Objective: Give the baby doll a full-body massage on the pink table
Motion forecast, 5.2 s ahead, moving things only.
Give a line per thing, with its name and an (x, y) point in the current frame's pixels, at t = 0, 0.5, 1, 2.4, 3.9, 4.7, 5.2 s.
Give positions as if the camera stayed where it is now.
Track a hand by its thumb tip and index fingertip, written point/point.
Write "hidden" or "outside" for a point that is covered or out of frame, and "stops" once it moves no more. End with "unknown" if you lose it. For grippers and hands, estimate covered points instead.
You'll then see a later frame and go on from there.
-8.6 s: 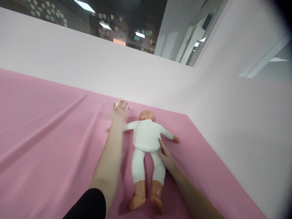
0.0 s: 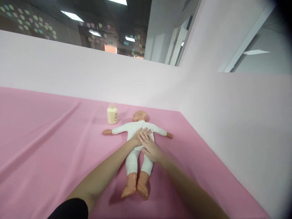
left hand: (149, 141)/(153, 134) (145, 139)/(148, 135) (142, 137)/(145, 132) (139, 133)/(139, 126) (139, 131)/(140, 126) (146, 140)/(149, 139) (144, 136)/(148, 136)
right hand: (141, 148)/(138, 136) (138, 131)/(135, 126) (141, 131)/(143, 125) (139, 133)/(140, 126) (137, 137)/(137, 143) (143, 130)/(143, 125) (143, 130)/(144, 126)

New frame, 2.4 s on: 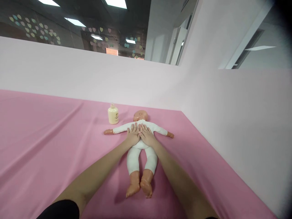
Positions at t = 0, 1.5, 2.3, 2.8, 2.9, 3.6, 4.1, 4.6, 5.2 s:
left hand: (140, 133)/(140, 125) (140, 130)/(141, 125) (146, 139)/(150, 138) (144, 135)/(148, 135) (143, 134)/(147, 130) (140, 131)/(141, 123) (140, 131)/(139, 123) (142, 135)/(146, 134) (143, 135)/(147, 135)
right hand: (139, 132)/(140, 126) (137, 136)/(138, 142) (144, 129)/(144, 124) (144, 130)/(145, 125) (144, 130)/(143, 126) (141, 134)/(139, 140) (147, 129)/(144, 134) (140, 132)/(136, 127) (143, 129)/(145, 123)

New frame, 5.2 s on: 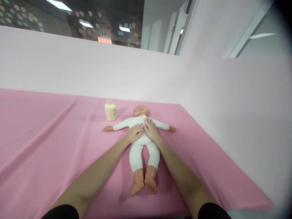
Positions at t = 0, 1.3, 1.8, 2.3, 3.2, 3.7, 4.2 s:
left hand: (143, 132)/(147, 132) (141, 128)/(145, 124) (139, 127)/(138, 120) (140, 129)/(140, 121) (143, 132)/(148, 130) (142, 130)/(146, 126) (139, 128)/(142, 122)
right hand: (144, 125)/(145, 118) (138, 140)/(136, 136) (142, 135)/(143, 142) (138, 130)/(134, 125) (147, 126)/(151, 120) (141, 133)/(145, 125) (141, 131)/(142, 139)

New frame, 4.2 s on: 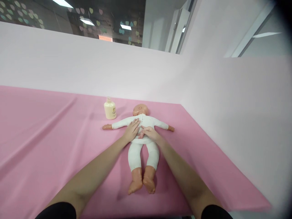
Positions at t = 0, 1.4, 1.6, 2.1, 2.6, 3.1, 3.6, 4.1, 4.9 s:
left hand: (138, 127)/(141, 121) (127, 123)/(125, 122) (129, 123)/(128, 121) (138, 127)/(137, 119) (140, 129)/(142, 121) (134, 125)/(135, 119) (127, 123)/(126, 120) (133, 123)/(131, 119) (137, 126)/(134, 118)
right hand: (139, 130)/(141, 139) (155, 123)/(155, 121) (152, 123)/(151, 119) (143, 127)/(143, 120) (144, 126)/(142, 119) (152, 123)/(152, 119) (156, 123)/(156, 121) (151, 123)/(151, 118) (144, 126)/(144, 119)

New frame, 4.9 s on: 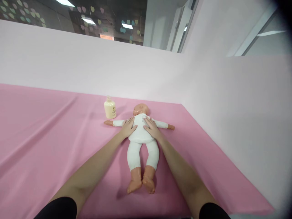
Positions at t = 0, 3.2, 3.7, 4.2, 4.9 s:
left hand: (137, 125)/(135, 117) (142, 138)/(142, 139) (145, 140)/(143, 141) (144, 147)/(141, 141) (131, 143)/(134, 140)

